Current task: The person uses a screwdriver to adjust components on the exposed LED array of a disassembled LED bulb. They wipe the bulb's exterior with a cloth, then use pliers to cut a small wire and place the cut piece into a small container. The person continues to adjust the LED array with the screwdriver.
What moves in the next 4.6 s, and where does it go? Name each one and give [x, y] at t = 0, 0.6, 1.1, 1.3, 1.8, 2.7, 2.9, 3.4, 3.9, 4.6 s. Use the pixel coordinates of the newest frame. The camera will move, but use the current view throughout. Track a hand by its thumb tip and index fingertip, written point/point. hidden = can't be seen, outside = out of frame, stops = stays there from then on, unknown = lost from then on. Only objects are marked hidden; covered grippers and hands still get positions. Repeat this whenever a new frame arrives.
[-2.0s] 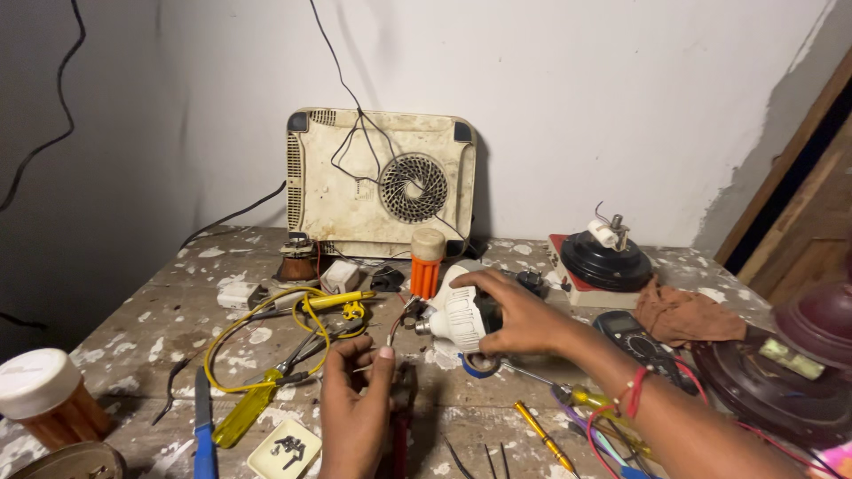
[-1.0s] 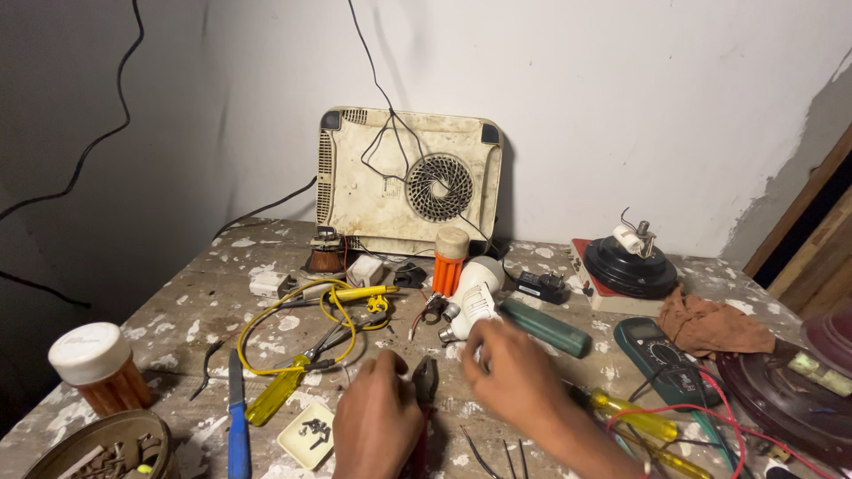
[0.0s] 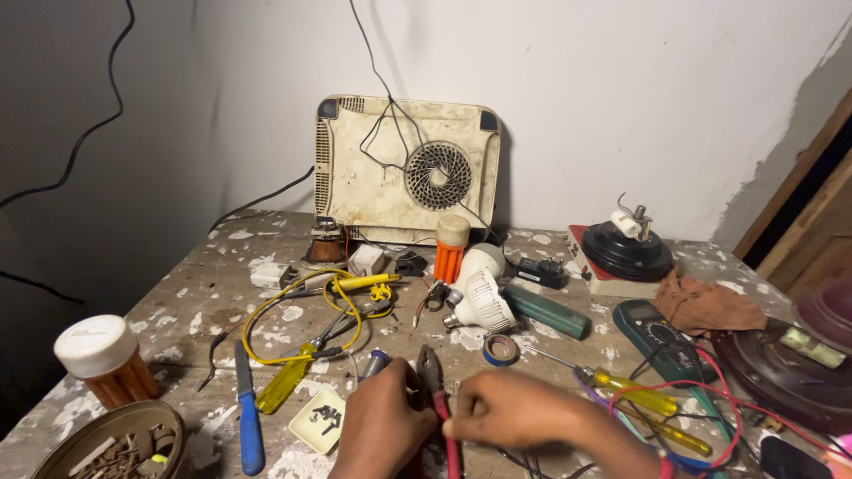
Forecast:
metal tweezers: [531, 464] [531, 464] [531, 464] [531, 464] [498, 401] [453, 315] [450, 323] [434, 298] [426, 292] [438, 285]
left hand: [431, 413]/[412, 389] [399, 349]/[371, 349] [453, 374]/[430, 360] [455, 373]/[431, 361] [452, 373]/[431, 372] [420, 346]/[430, 348] [429, 366]/[412, 351] [446, 392]/[427, 376] [445, 385]/[428, 379] [445, 377]/[425, 371]
right hand: [458, 431]/[471, 421] [498, 349]/[507, 339] [606, 367]/[617, 364] [560, 451]/[585, 441] [603, 449]/[617, 438] [448, 318]/[450, 319] [454, 318]/[455, 318] [435, 303]/[441, 300] [415, 296]/[423, 294] [428, 291]/[436, 292]

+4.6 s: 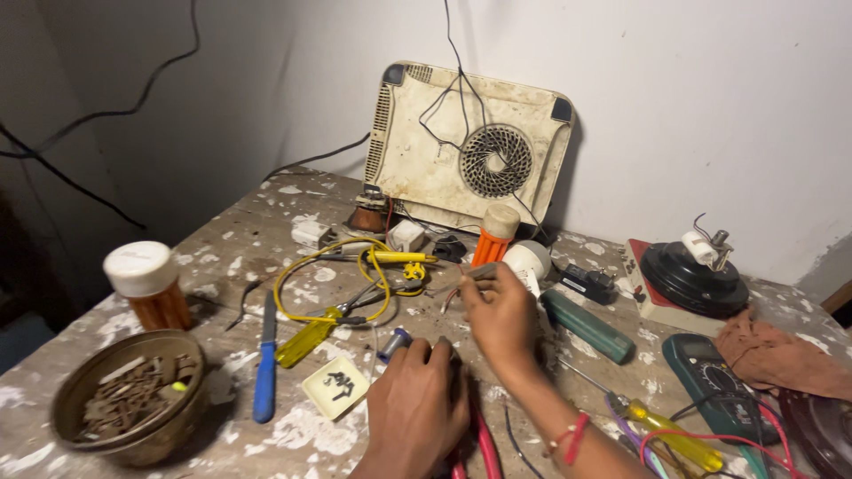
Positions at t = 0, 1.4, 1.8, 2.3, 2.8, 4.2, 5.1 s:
metal tweezers: [475, 275] [404, 347] [413, 333] [423, 321] [405, 332] [416, 323] [406, 333]
left hand: [465, 371]/[445, 360] [366, 427]/[310, 347] [358, 408]/[315, 344] [338, 401]/[296, 342] stops
right hand: [463, 280]/[471, 282] [404, 358]/[408, 350] [415, 341]/[418, 331] [425, 329]/[428, 319] [407, 341]/[409, 333] [416, 330]/[418, 325] [410, 343]/[414, 337]

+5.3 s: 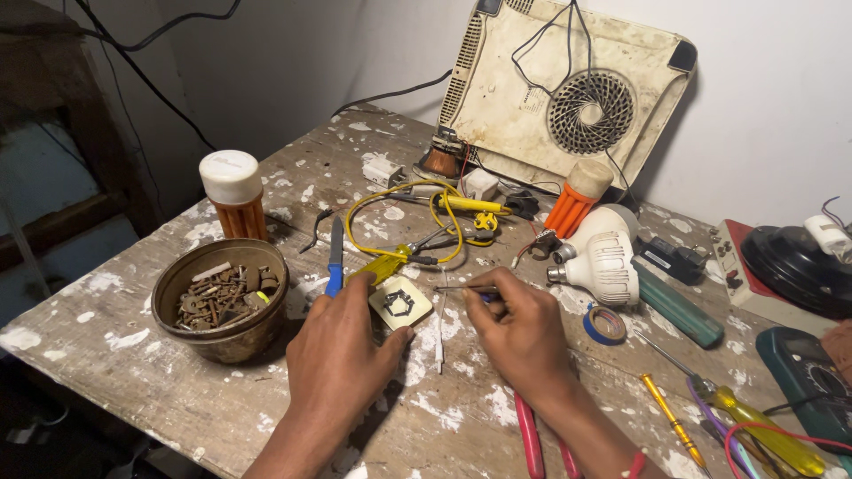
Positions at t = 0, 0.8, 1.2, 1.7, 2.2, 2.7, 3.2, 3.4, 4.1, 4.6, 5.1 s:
metal tweezers: [471, 287] [487, 275] [521, 270] [430, 263] [427, 264] [455, 270] [440, 265] [433, 263] hidden hidden hidden
right hand: [469, 296]/[473, 290] [487, 283]/[496, 279] [519, 269]/[517, 266] [446, 288]/[432, 276] [444, 295]/[440, 285] [461, 288]/[458, 273] [494, 256]/[474, 256] [433, 274]/[432, 264] [453, 291]/[452, 287] stops

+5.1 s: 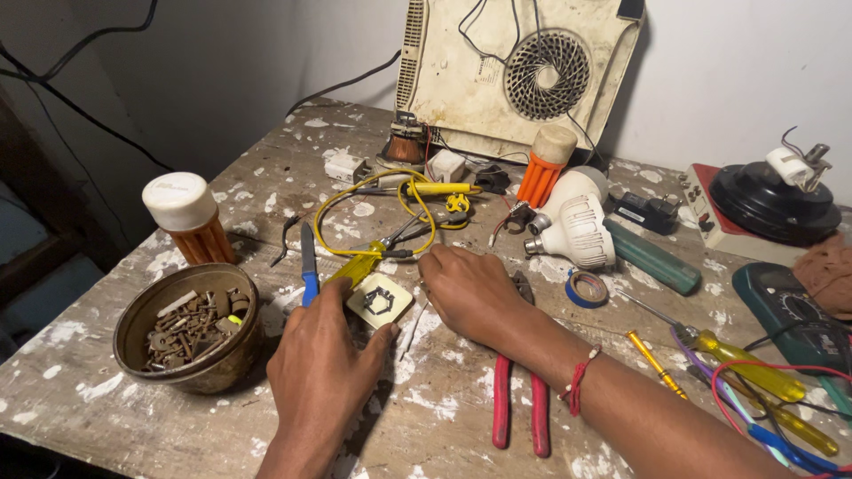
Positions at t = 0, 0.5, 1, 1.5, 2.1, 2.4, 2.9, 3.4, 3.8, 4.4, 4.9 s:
metal tweezers: hidden hidden [406, 252] [477, 253] [565, 256] [568, 275] [576, 264] [559, 232] [561, 236] [555, 241] [551, 240]
right hand: [434, 284]/[435, 271] [425, 286]/[435, 270] [421, 251]/[424, 239] [402, 292]/[403, 279] [565, 209]/[535, 206] [573, 220]/[556, 233] [569, 273]/[563, 265] [551, 238]/[555, 230] [553, 245]/[546, 236] [549, 254]/[541, 242] [546, 251]/[538, 240]

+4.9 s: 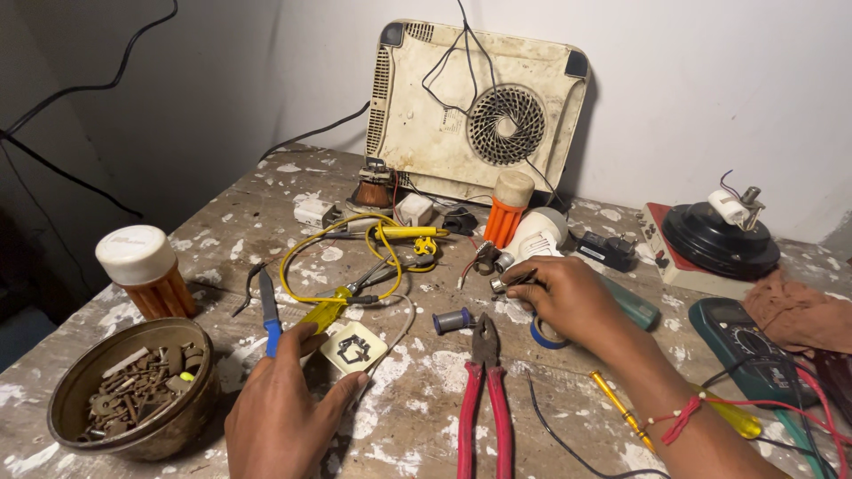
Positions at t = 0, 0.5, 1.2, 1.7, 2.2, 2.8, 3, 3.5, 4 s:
metal tweezers: [516, 281] [513, 275] [398, 303] [446, 267] [557, 281] [576, 312] [595, 311] [616, 317] hidden
left hand: [364, 378]/[302, 324] [364, 378]/[300, 323] [370, 373]/[312, 320] [366, 378]/[312, 323] [366, 375]/[307, 326] [355, 370]/[300, 322] [370, 365]/[320, 319] [456, 322]/[418, 301] [456, 303]/[434, 286]
right hand: [512, 292]/[504, 280] [507, 288]/[506, 279] [395, 307]/[391, 311] [430, 287]/[424, 278] [552, 288]/[553, 279] [572, 328]/[584, 328] [595, 322]/[609, 324] [602, 319]/[610, 316] [558, 300]/[569, 276]

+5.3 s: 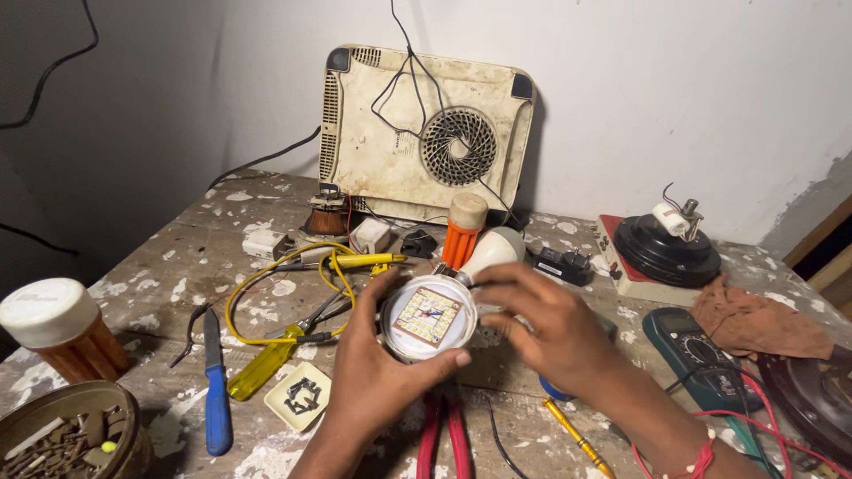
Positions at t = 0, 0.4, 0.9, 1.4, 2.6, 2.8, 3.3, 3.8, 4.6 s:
white LED bulb with exposed LED array: [429, 319] [434, 318] [435, 319] [508, 381] [510, 389] [508, 388] [508, 386] [506, 381] [489, 384]
left hand: [463, 360]/[388, 271] [468, 372]/[389, 267] [469, 378]/[393, 266] [528, 460]/[466, 311] [536, 469]/[471, 316] [536, 466]/[470, 314] [533, 462]/[465, 313] [523, 455]/[463, 312] [481, 433]/[466, 324]
right hand: [496, 323]/[483, 295] [509, 332]/[510, 322] [519, 334]/[523, 330] [529, 332]/[523, 333] [511, 350]/[513, 354] [512, 351]/[514, 353] [508, 347]/[515, 339] [514, 337]/[514, 330] [500, 352]/[492, 331]

